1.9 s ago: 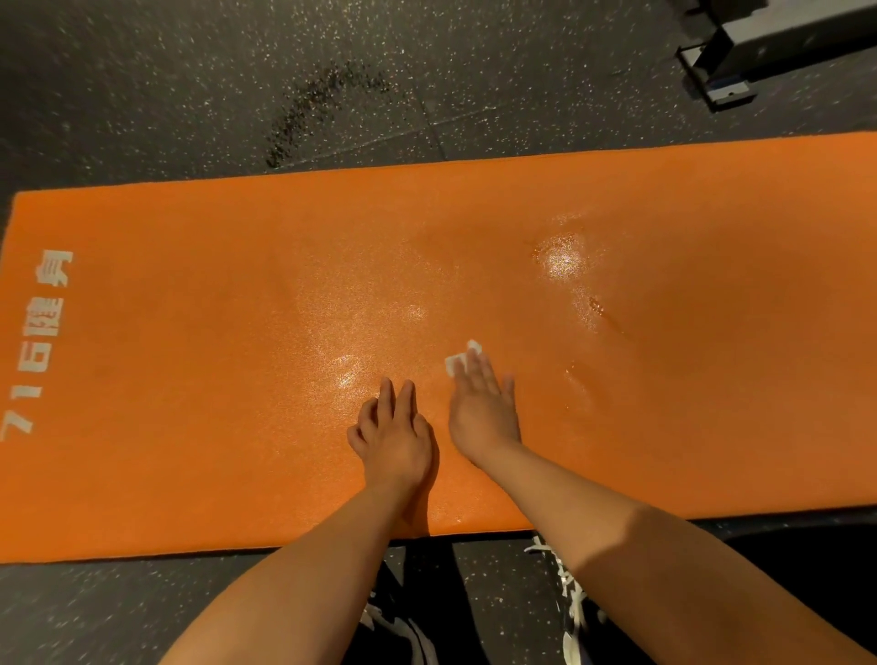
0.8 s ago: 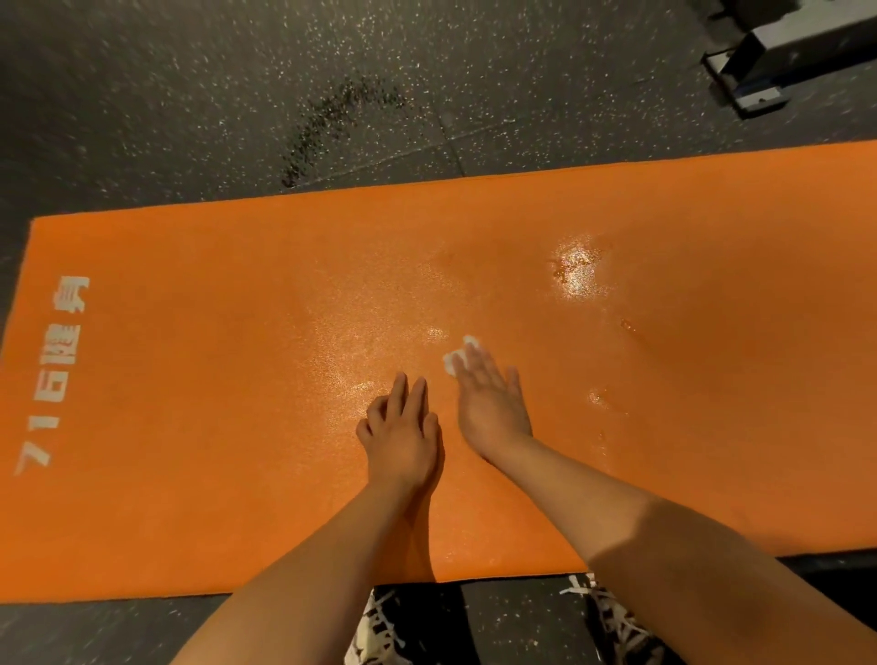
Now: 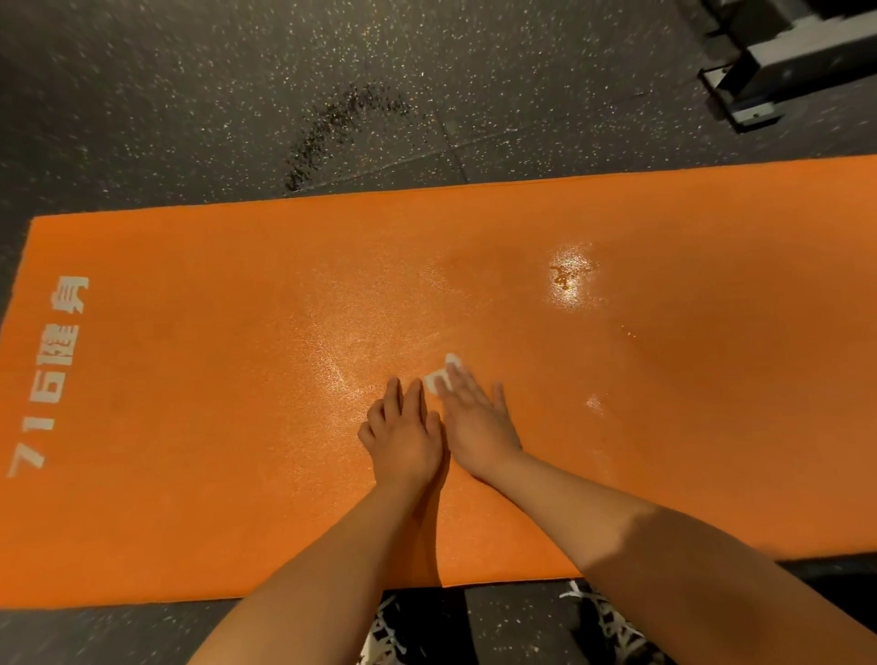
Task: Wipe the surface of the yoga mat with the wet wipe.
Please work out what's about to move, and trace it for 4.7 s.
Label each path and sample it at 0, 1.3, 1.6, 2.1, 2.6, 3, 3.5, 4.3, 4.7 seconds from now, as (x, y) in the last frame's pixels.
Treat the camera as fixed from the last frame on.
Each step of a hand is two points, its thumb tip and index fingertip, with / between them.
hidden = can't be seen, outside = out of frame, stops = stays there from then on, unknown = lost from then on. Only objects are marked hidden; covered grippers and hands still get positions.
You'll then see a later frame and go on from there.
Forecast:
white wet wipe: (443, 374) (507, 292) (478, 279) (463, 258) (511, 261) (447, 246) (459, 219) (411, 221) (400, 279)
left hand: (431, 410)/(416, 379) (429, 352)/(418, 319) (430, 324)/(420, 292) (423, 307)/(413, 278) (424, 303)/(417, 273) (418, 273)/(407, 243) (415, 251)/(403, 222) (406, 263)/(393, 237) (396, 317)/(386, 288)
right hand: (449, 409)/(441, 369) (505, 334)/(504, 284) (481, 317)/(476, 272) (478, 297)/(463, 250) (514, 292)/(512, 245) (460, 269)/(448, 228) (472, 243)/(464, 198) (412, 236)/(410, 210) (402, 302)/(394, 272)

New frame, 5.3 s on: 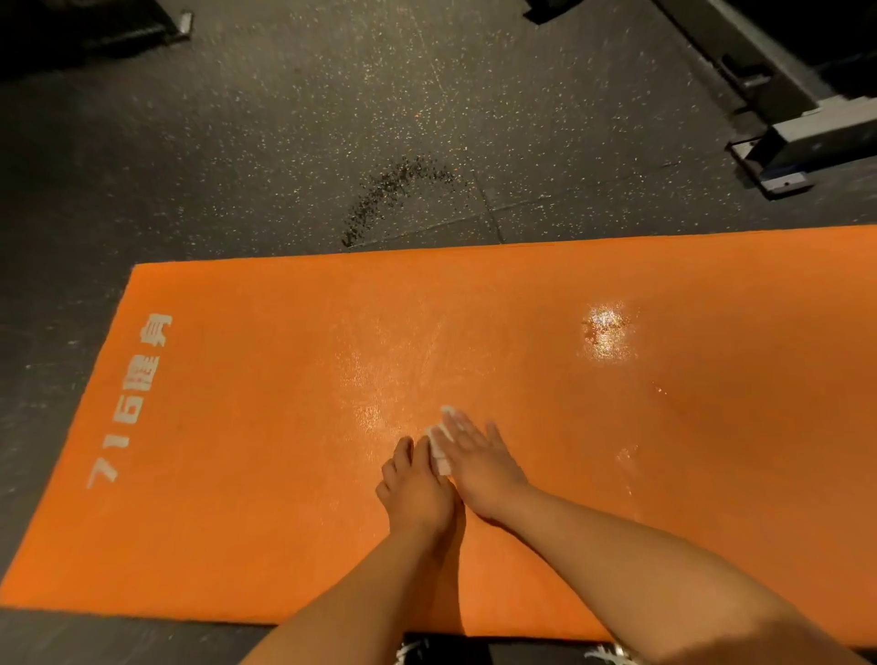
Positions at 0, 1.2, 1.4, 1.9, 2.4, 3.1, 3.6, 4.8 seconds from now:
white wet wipe: (443, 441) (399, 450) (452, 443) (512, 523) (548, 546) (576, 568) (568, 563) (495, 553)
left hand: (436, 470)/(425, 433) (389, 469)/(377, 430) (410, 502)/(401, 455) (495, 554)/(489, 507) (551, 591)/(541, 552) (561, 623)/(550, 597) (539, 588)/(533, 598) (487, 575)/(477, 535)
right hand: (459, 462)/(438, 416) (417, 460)/(391, 430) (475, 465)/(452, 420) (526, 539)/(510, 491) (562, 577)/(544, 521) (584, 591)/(573, 537) (574, 576)/(571, 534) (547, 575)/(541, 529)

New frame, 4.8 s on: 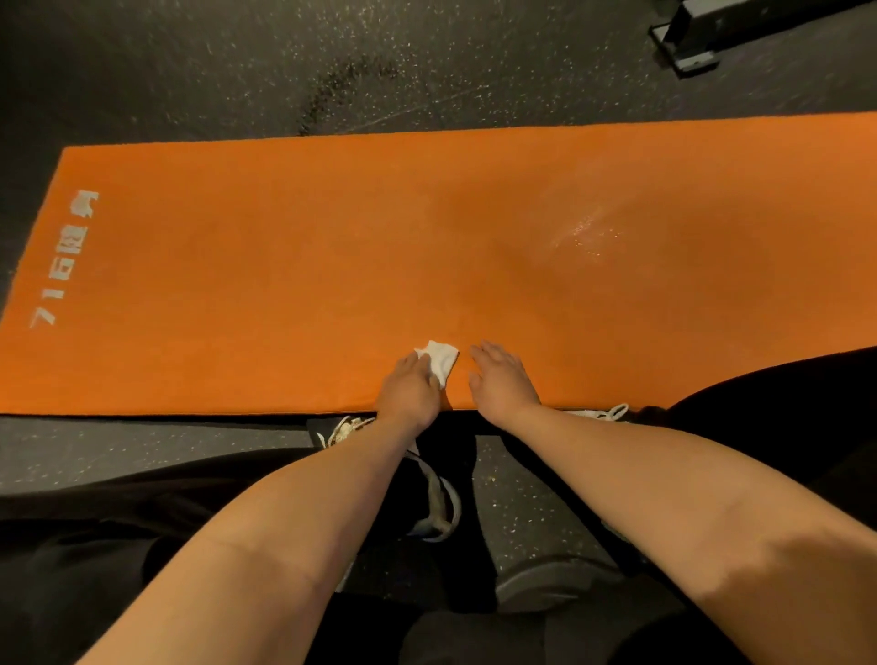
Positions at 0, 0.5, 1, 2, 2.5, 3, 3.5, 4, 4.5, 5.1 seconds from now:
white wet wipe: (437, 362) (502, 351) (528, 345) (524, 343) (531, 352) (531, 348) (521, 359) (535, 357) (515, 363) (516, 316)
left hand: (430, 374)/(423, 354) (485, 367)/(493, 346) (522, 369)/(525, 340) (490, 387)/(485, 353) (484, 384)/(484, 376) (480, 377)/(479, 380) (486, 390)/(492, 389) (502, 385)/(501, 358) (495, 375)/(496, 350) (476, 348)/(473, 325)
right hand: (475, 368)/(473, 342) (548, 342)/(539, 317) (550, 343)/(543, 324) (531, 373)/(520, 331) (533, 380)/(523, 342) (536, 376)/(525, 340) (525, 379)/(516, 344) (537, 380)/(535, 345) (525, 387)/(511, 350) (528, 340)/(522, 307)

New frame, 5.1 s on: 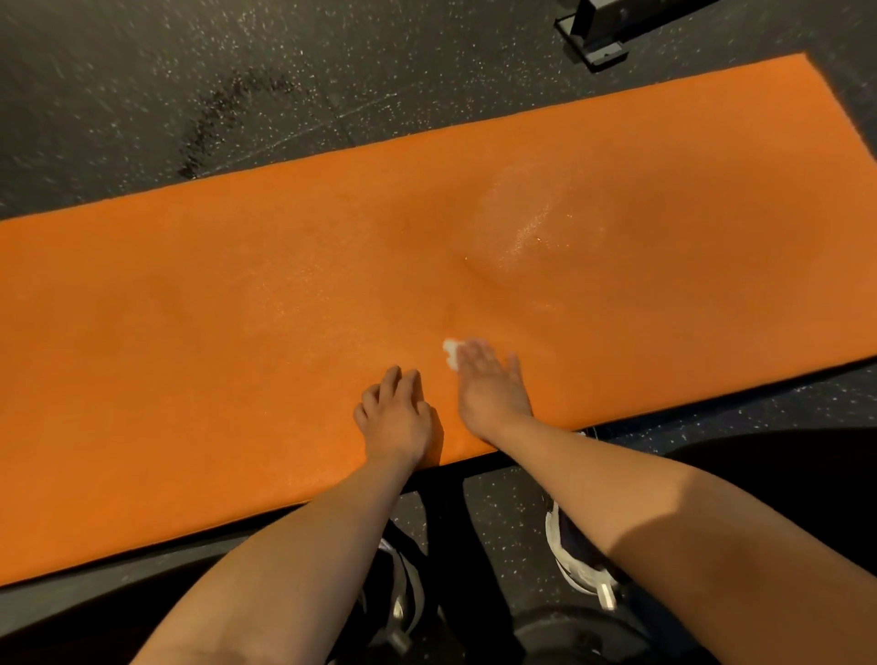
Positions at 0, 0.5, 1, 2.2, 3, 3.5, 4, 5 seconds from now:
white wet wipe: (456, 354) (471, 342) (511, 371) (450, 373) (429, 318) (410, 333) (430, 336) (464, 272)
left hand: (417, 398)/(412, 371) (429, 393)/(413, 367) (460, 420)/(446, 392) (437, 401)/(435, 373) (403, 358)/(392, 332) (395, 362)/(392, 333) (403, 365)/(398, 338) (410, 330)/(404, 298)
right hand: (472, 380)/(462, 342) (483, 370)/(475, 332) (520, 395)/(512, 359) (457, 397)/(450, 355) (424, 346)/(424, 312) (414, 366)/(401, 331) (435, 358)/(433, 326) (456, 296)/(467, 267)

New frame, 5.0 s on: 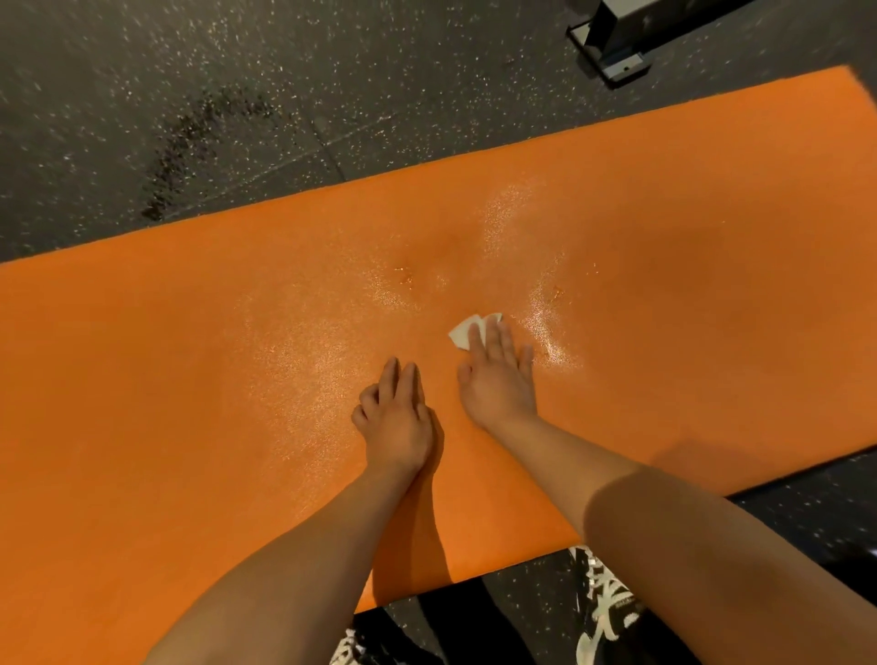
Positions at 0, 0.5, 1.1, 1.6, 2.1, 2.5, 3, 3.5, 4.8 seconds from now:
white wet wipe: (476, 332) (470, 323) (404, 352) (389, 338) (405, 314) (374, 285) (377, 297) (392, 268) (347, 218)
left hand: (416, 404)/(407, 364) (400, 392)/(385, 358) (392, 385)/(382, 358) (371, 370)/(365, 343) (371, 346)/(359, 316) (371, 327)/(358, 299) (371, 332)/(357, 298) (368, 310)/(359, 279) (340, 245)/(327, 218)
right hand: (467, 361)/(479, 324) (453, 354)/(471, 315) (405, 388)/(395, 350) (394, 370)/(380, 336) (407, 339)/(400, 303) (371, 319)/(362, 287) (381, 321)/(370, 288) (399, 281)/(392, 249) (348, 239)/(335, 211)

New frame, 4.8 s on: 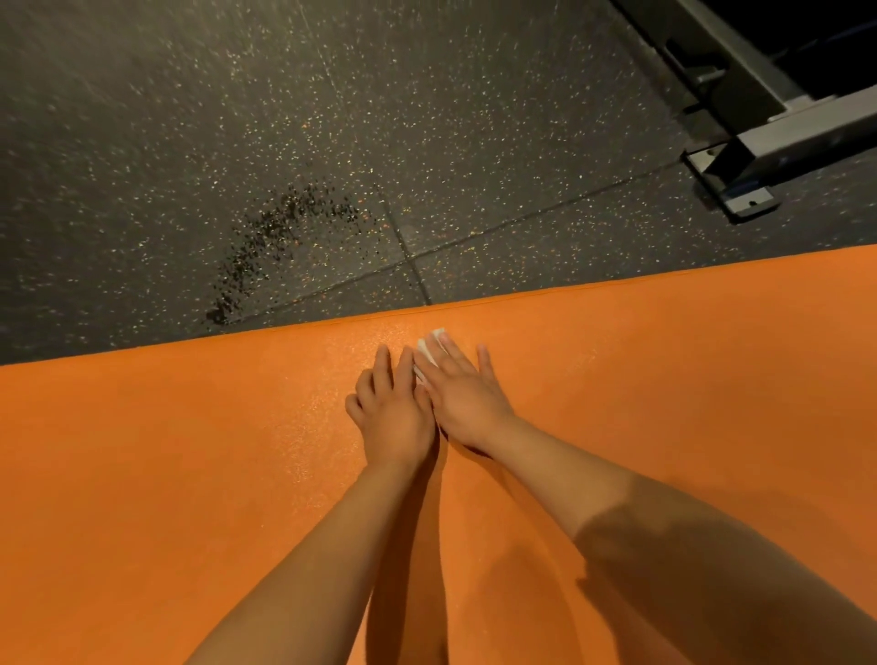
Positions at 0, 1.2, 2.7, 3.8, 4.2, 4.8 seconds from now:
white wet wipe: (430, 354) (473, 353) (563, 560) outside outside outside
left hand: (418, 386)/(406, 350) (454, 391)/(446, 354) outside/(485, 604) outside outside outside
right hand: (429, 380)/(417, 343) (469, 383)/(464, 342) (560, 601)/(552, 540) outside outside outside

